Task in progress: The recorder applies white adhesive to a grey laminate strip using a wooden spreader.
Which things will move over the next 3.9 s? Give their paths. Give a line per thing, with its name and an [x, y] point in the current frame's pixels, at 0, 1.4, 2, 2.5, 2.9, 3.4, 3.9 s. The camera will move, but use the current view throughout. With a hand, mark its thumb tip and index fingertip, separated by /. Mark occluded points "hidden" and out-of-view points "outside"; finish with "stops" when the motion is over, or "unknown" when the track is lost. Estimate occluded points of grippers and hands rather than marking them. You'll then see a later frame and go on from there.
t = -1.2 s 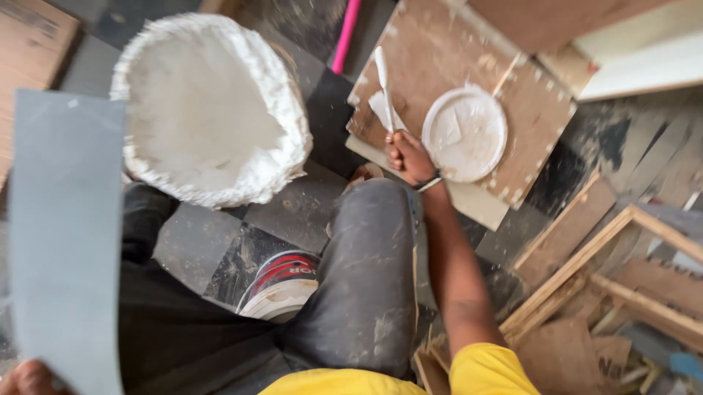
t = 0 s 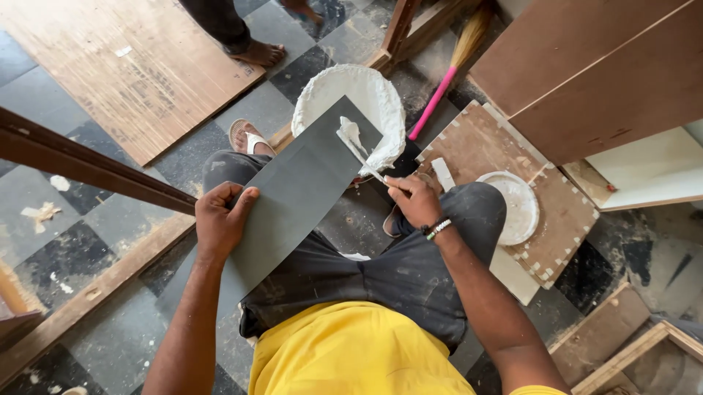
grey laminate strip: [275, 208] [292, 181] [293, 196] [283, 191] [286, 189] [285, 192] [282, 197]
glue-coated wooden spreader: [365, 161] [378, 134] [364, 130] [365, 108] [356, 127] [359, 151] [345, 147]
left hand: [255, 190]/[245, 203] [297, 146]/[299, 140] [309, 152]/[312, 144] [298, 150]/[300, 144] stops
right hand: [391, 190]/[388, 178] [397, 173]/[390, 184] [386, 155]/[379, 145] [391, 137]/[385, 127] [377, 145]/[370, 137] [395, 168]/[391, 163] [371, 161]/[362, 153]

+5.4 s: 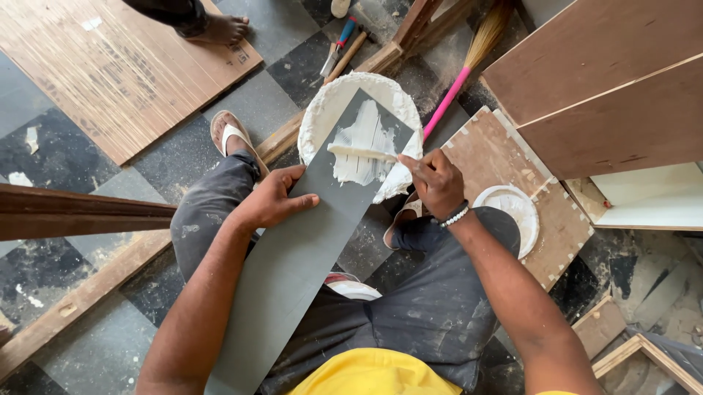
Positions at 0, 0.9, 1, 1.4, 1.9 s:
glue-coated wooden spreader: [371, 155] [381, 136] [383, 131] [394, 110] [400, 154]
right hand: [415, 169]/[399, 155] [415, 166]/[409, 151] [418, 158]/[408, 142] [425, 140]/[416, 123] [424, 187]/[425, 171]

